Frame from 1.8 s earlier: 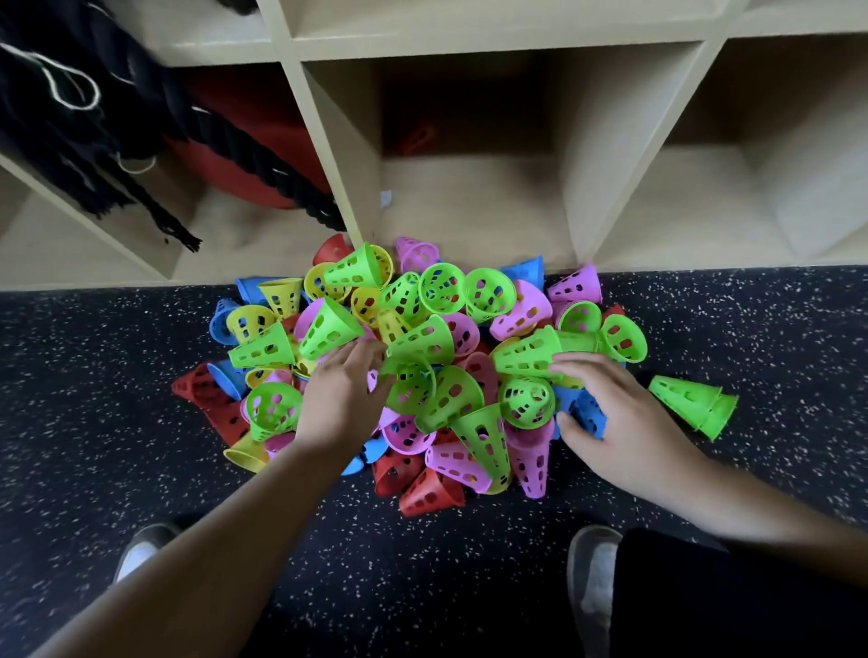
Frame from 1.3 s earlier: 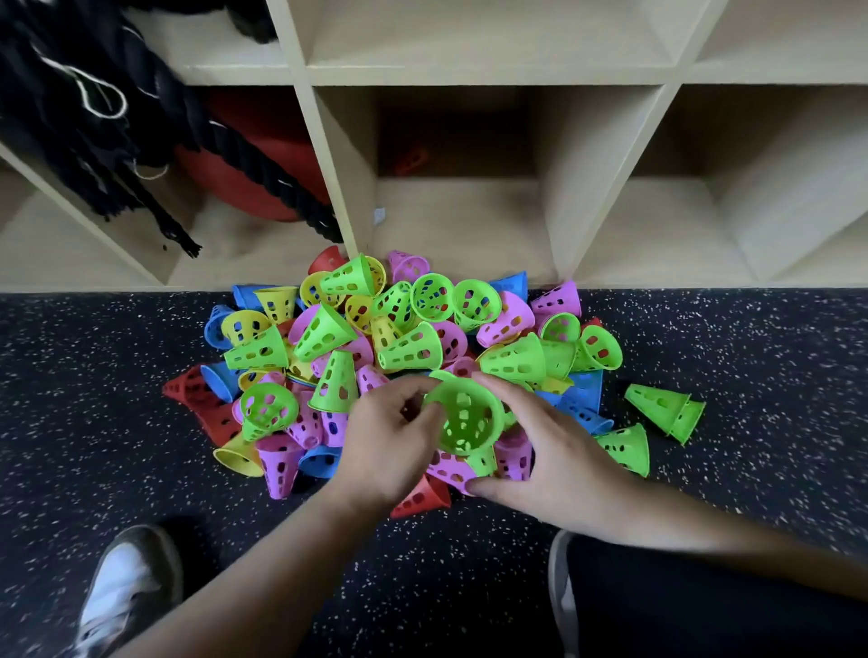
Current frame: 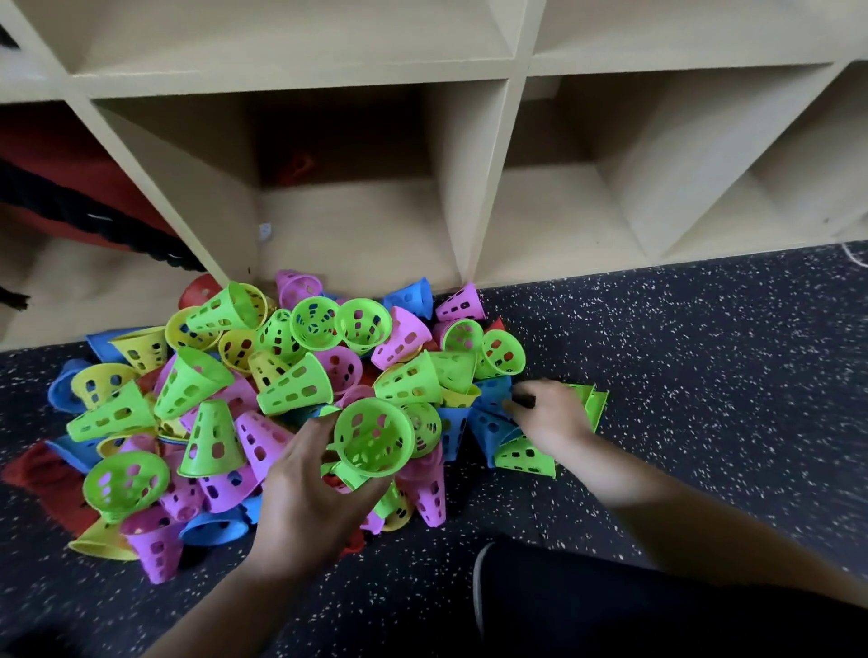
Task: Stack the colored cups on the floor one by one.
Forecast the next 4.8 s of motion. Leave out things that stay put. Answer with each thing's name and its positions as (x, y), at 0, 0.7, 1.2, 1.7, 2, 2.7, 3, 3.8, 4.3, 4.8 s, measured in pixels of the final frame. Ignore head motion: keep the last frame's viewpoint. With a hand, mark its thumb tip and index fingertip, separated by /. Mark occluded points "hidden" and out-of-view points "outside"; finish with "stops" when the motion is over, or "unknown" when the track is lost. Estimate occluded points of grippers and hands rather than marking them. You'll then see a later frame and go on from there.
stack of cups on a green cup: (373, 437) (399, 432) (377, 441) (401, 431) (346, 439) (350, 435) (344, 427) (309, 430) (328, 426) (337, 400)
blue perforated cup: (492, 397) (405, 408) (377, 425) hidden hidden hidden hidden hidden hidden hidden
blue perforated cup: (494, 434) (492, 437) (491, 438) (399, 416) (341, 426) (340, 425) hidden hidden hidden hidden
nested blue and yellow cups: (454, 423) (454, 423) (454, 423) (454, 423) (467, 430) (394, 370) (334, 413) (301, 415) (318, 414) hidden
yellow perforated cup: hidden hidden (394, 384) (394, 384) (394, 384) (394, 384) (394, 384) (405, 396) (381, 348) (327, 385)
left hand: (395, 476)/(361, 422) (418, 463)/(381, 403) (400, 467)/(358, 407) (414, 460)/(370, 393) (370, 466)/(322, 408) (366, 460)/(321, 407) (361, 456)/(311, 403) (331, 460)/(282, 410) (346, 458)/(298, 410) (354, 430)/(303, 377)
right hand: (502, 399)/(504, 395) (426, 437)/(418, 400) (512, 430)/(501, 416) (423, 359)/(407, 349) (489, 408)/(492, 404) (426, 392)/(436, 384) (406, 364)/(401, 353) (397, 392)/(409, 377) (414, 376)/(428, 357) (410, 328)/(424, 300)

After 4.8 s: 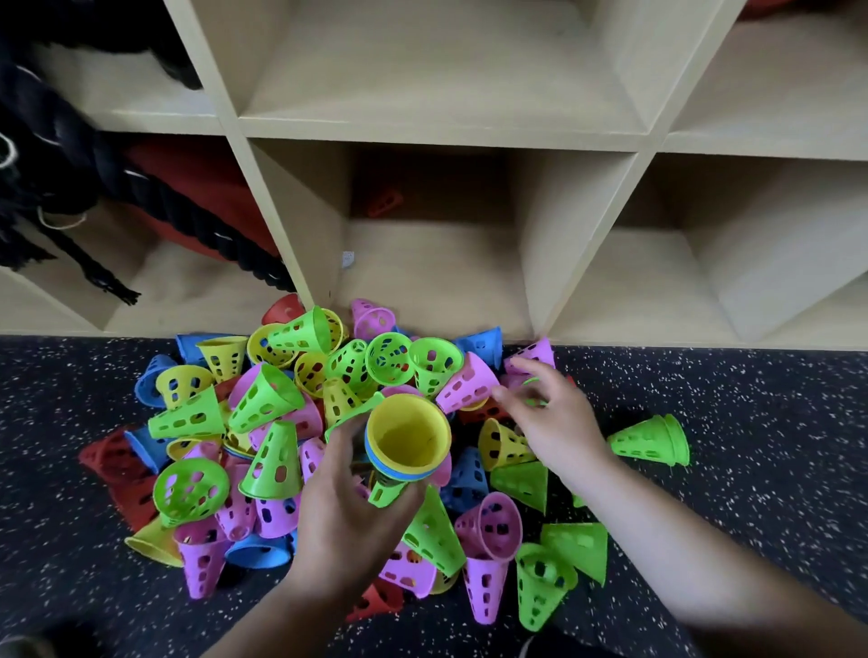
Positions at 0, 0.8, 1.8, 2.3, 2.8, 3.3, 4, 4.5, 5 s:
stack of cups on a green cup: (407, 446) (405, 453) (374, 472) (344, 480) (360, 471) (375, 462) (365, 487) (334, 468) (350, 476)
pink perforated cup: (517, 380) (408, 435) (377, 452) hidden hidden hidden hidden hidden hidden
pink perforated cup: (467, 384) hidden (424, 395) (350, 451) (365, 447) hidden hidden hidden hidden
blue perforated cup: (465, 478) (465, 478) (465, 478) (466, 482) (489, 431) (379, 441) (366, 470) hidden hidden
green perforated cup: (455, 517) (455, 517) (455, 517) (455, 517) (455, 517) (455, 517) (414, 415) (335, 450) (351, 459)
pink perforated cup: hidden hidden hidden hidden hidden hidden (417, 495) (422, 483) (461, 411)
left hand: (426, 485)/(386, 422) (428, 488)/(384, 433) (399, 500)/(356, 447) (372, 507)/(323, 454) (382, 503)/(339, 447) (394, 489)/(351, 439) (384, 513)/(339, 458) (361, 498)/(313, 450) (371, 509)/(329, 458)
right hand: (493, 384)/(507, 355) (483, 427)/(469, 400) (463, 415)/(451, 402) (478, 485)/(460, 462) (514, 416)/(508, 401) (468, 405)/(460, 403) (439, 389)/(433, 386) (433, 477)/(435, 480) (507, 403)/(499, 393)

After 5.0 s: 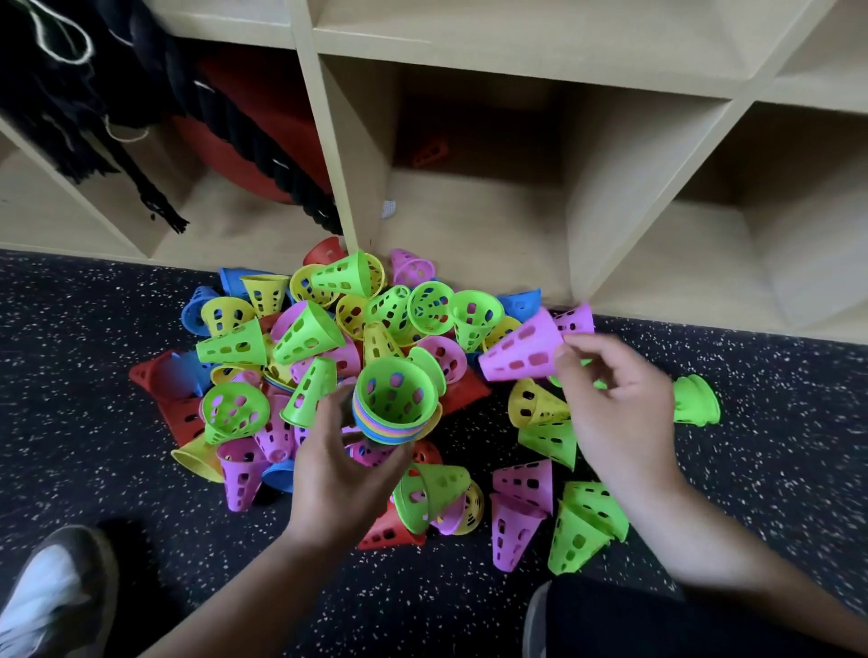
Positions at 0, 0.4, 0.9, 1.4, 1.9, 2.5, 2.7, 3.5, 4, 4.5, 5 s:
stack of cups on a green cup: (395, 410) (462, 405) (456, 417) (495, 417) (476, 414) (513, 413) (510, 400) (512, 422) (528, 404) (514, 399) (506, 394)
pink perforated cup: (523, 349) (473, 389) (468, 402) (509, 404) hidden hidden hidden hidden hidden hidden hidden
green perforated cup: (549, 441) (549, 441) (553, 438) (554, 365) (480, 398) (515, 406) hidden hidden hidden hidden hidden
yellow perforated cup: (536, 404) (536, 404) (536, 404) (536, 404) (533, 431) (558, 374) (516, 372) (515, 406) hidden hidden hidden
green perforated cup: (598, 506) (598, 506) (598, 506) (598, 506) (598, 506) (598, 506) (598, 506) (597, 491) (535, 387) (519, 384) hidden
green perforated cup: (575, 539) (575, 539) (575, 539) (575, 539) (575, 539) (575, 539) (575, 539) (575, 539) (575, 539) (575, 502) (506, 376)
left hand: (412, 443)/(376, 390) (481, 439)/(444, 389) (475, 455)/(443, 402) (513, 447)/(478, 396) (497, 446)/(459, 394) (530, 442)/(498, 391) (527, 429)/(490, 379) (524, 456)/(498, 403) (542, 439)/(511, 387) (526, 434)/(494, 382) (520, 426)/(486, 375)
right hand: (559, 353)/(553, 341) (592, 369)/(585, 354) (565, 437)/(577, 437) (569, 390)/(571, 366) (527, 433)/(544, 404) (587, 363)/(578, 359) (631, 390)/(626, 369) (614, 496)/(607, 501) (608, 389)/(600, 366) (588, 522)/(584, 518) (584, 373)/(577, 345)

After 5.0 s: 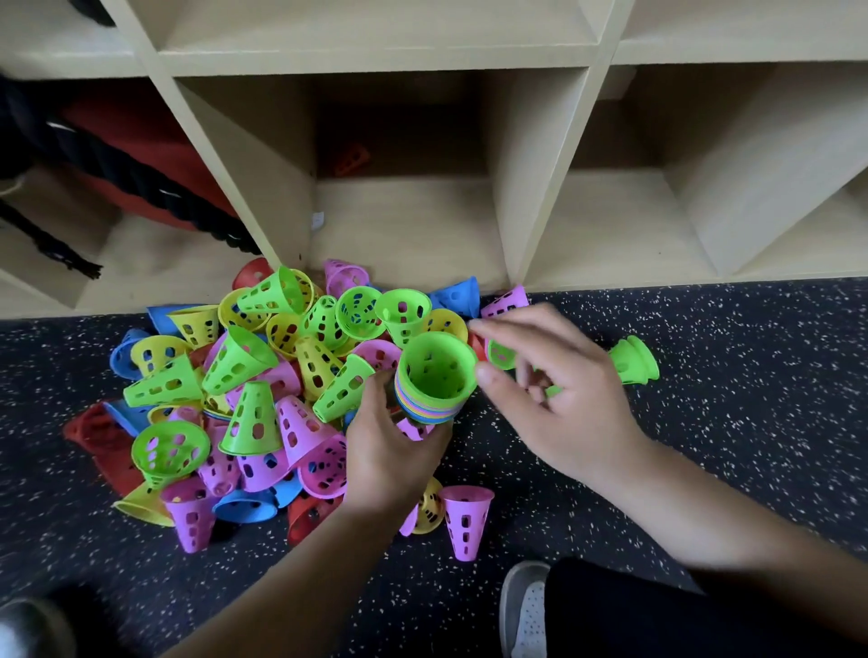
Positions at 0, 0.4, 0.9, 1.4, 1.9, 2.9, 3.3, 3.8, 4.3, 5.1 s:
stack of cups on a green cup: (434, 387) (387, 378) (416, 384) (459, 376) (481, 379) (477, 381) (473, 383) (497, 384) (497, 383) (427, 385)
green perforated cup: (437, 369) (388, 360) (418, 367) hidden hidden hidden hidden hidden hidden hidden
pink perforated cup: (467, 521) (464, 518) (501, 338) (464, 360) (486, 363) hidden hidden hidden hidden hidden
green perforated cup: (563, 419) (563, 419) (563, 419) (563, 419) (565, 419) (481, 367) (476, 369) hidden hidden hidden
green perforated cup: (546, 375) (546, 375) (546, 375) (546, 375) (546, 375) (546, 375) (576, 347) (500, 370) (500, 369) hidden
nested green cups: (632, 362) (632, 362) (632, 362) (632, 362) (632, 362) (632, 362) (632, 362) (629, 359) (606, 358) (428, 371)
left hand: (453, 416)/(411, 371) (411, 407)/(366, 369) (432, 418)/(393, 379) (472, 410)/(440, 368) (499, 411)/(466, 353) (496, 410)/(467, 352) (486, 414)/(463, 353) (510, 417)/(488, 360) (508, 416)/(493, 362) (458, 417)/(419, 368)
right hand: (483, 355)/(477, 328) (459, 505)/(460, 482) (535, 366)/(533, 351) (572, 373)/(584, 355) (570, 423)/(571, 401) (567, 402)/(569, 367) (596, 351)/(588, 347) (632, 356)/(648, 338) (633, 359)/(625, 360) (547, 336)/(566, 318)

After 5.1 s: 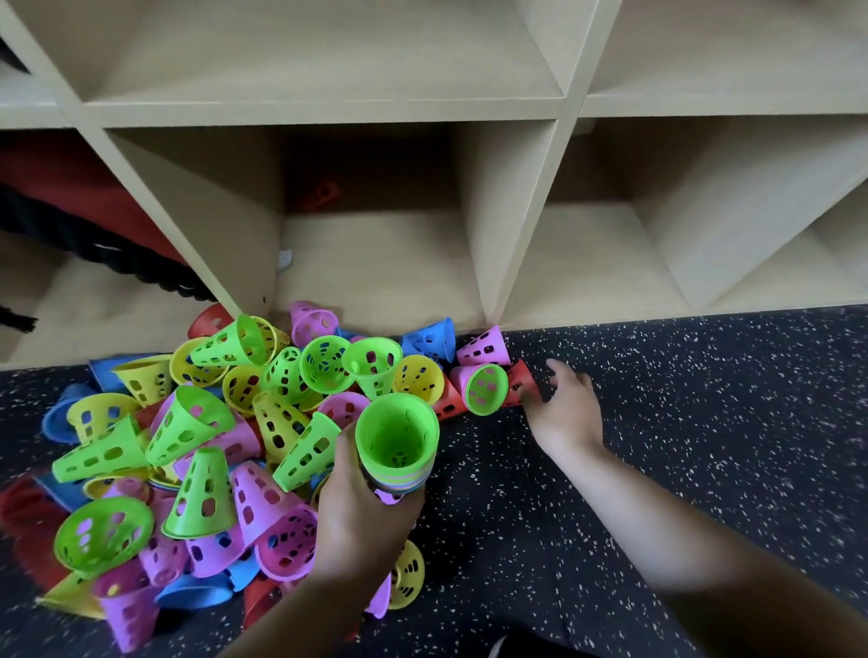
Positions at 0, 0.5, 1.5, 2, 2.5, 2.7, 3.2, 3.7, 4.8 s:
stack of cups on a green cup: (397, 449) (402, 439) (394, 440) (414, 418) (393, 418) (392, 420) (375, 442) (348, 454) (351, 443)
red perforated cup: (521, 385) (519, 345) (393, 421) hidden hidden hidden hidden hidden hidden
nested green and pink cups: (481, 388) (481, 388) (512, 400) (417, 399) (395, 403) (395, 405) hidden hidden hidden
pink perforated cup: (484, 349) (484, 349) (484, 349) (484, 349) (477, 349) (469, 317) (376, 423) (350, 435) hidden
red perforated cup: (449, 400) (449, 400) (449, 400) (449, 400) (449, 400) (449, 400) (449, 400) (438, 405) (349, 421)
left hand: (432, 483)/(388, 432) (430, 471)/(392, 424) (426, 473)/(377, 417) (441, 453)/(403, 406) (420, 453)/(383, 399) (416, 458)/(385, 406) (411, 476)/(365, 428) (391, 486)/(340, 435) (390, 485)/(343, 435)
right hand: (524, 383)/(543, 362) (549, 364)/(545, 348) (533, 385)/(525, 385) (505, 328)/(488, 335) (499, 346)/(487, 353) (497, 331)/(490, 331) (485, 367)/(477, 351) (451, 388)/(441, 401) (446, 397)/(428, 376)

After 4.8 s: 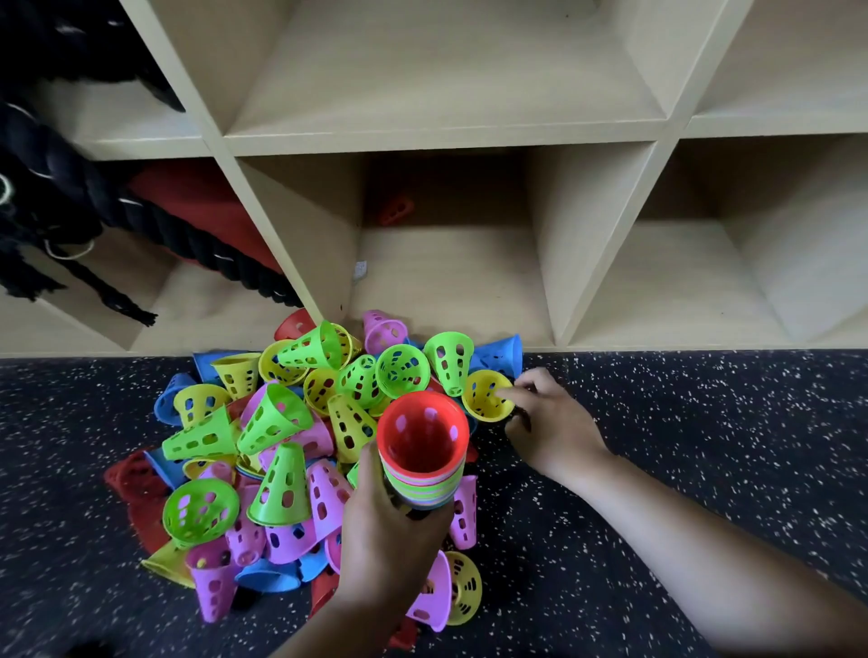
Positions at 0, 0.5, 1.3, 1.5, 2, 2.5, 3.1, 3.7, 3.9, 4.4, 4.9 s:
stack of cups on a green cup: (423, 454) (432, 450) (423, 443) (416, 446) (430, 447) (429, 445) (438, 440) (440, 433) (443, 435) (435, 429) (396, 459)
yellow perforated cup: (488, 395) (528, 370) (422, 420) (415, 423) (424, 418) hidden hidden hidden hidden hidden hidden
green perforated cup: (449, 361) (449, 361) (447, 363) (452, 373) (456, 384) (428, 423) (440, 414) hidden hidden hidden hidden
blue perforated cup: (498, 357) (498, 357) (498, 357) (498, 357) (488, 367) (484, 372) (526, 339) (439, 407) (444, 409) (436, 402) hidden
blue perforated cup: hidden hidden hidden hidden hidden (489, 352) (489, 352) (489, 352) (495, 351) (413, 313) (357, 453)
left hand: (457, 500)/(417, 446) (466, 491)/(422, 439) (459, 488)/(416, 431) (455, 490)/(408, 440) (464, 486)/(417, 434) (464, 493)/(423, 436) (469, 485)/(425, 434) (470, 476)/(429, 422) (473, 474)/(428, 414) (461, 474)/(419, 416) (434, 507)/(389, 462)
right hand: (514, 416)/(496, 393) (557, 398)/(563, 391) (451, 352)/(454, 322) (466, 360)/(469, 359) (482, 425)/(487, 406) (489, 381)/(472, 344) (558, 374)/(560, 363) (522, 369)/(526, 362) (503, 366)/(510, 355) (540, 333)/(531, 330) (510, 399)/(501, 378)

